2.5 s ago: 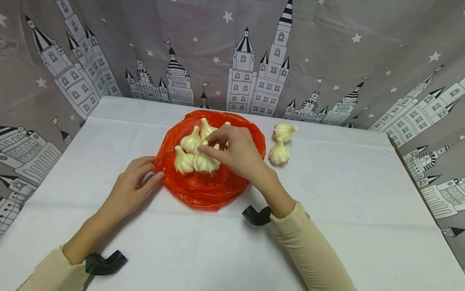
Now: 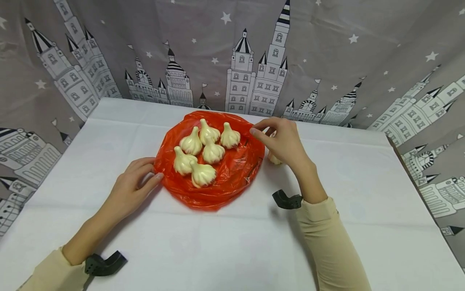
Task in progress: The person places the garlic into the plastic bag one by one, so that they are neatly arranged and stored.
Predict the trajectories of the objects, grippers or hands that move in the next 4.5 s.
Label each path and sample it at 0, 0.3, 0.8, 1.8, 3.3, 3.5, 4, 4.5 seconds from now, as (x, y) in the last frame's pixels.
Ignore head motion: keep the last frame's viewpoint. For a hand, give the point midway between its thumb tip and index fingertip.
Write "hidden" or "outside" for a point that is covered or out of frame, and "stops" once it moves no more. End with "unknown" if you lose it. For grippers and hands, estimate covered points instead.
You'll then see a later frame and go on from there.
white garlic bulb: (275, 158) (275, 158) (275, 158) (278, 153) (265, 152) (260, 153) (242, 157) (235, 162)
right hand: (243, 131) (256, 129) (268, 131) (270, 140) (257, 139) (252, 140) (233, 143) (225, 149)

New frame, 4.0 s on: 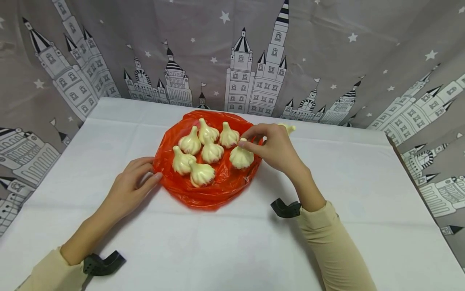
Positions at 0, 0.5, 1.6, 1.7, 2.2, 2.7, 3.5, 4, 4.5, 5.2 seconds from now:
white garlic bulb: (241, 157) (234, 161) (229, 168) stops
right hand: (232, 143) (224, 148) (220, 145) (223, 143) (236, 134) (264, 123) (285, 114) (283, 124) (284, 124) (284, 118)

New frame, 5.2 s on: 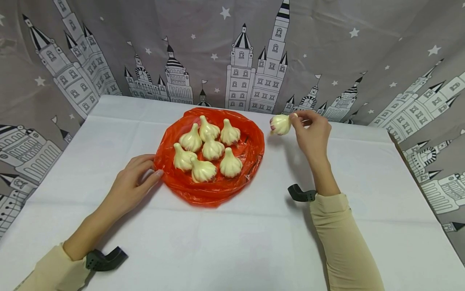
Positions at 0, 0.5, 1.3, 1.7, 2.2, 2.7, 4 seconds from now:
white garlic bulb: (280, 124) (270, 124) (250, 143) (245, 148) (240, 150) stops
right hand: (285, 115) (273, 113) (242, 134) (236, 140) stops

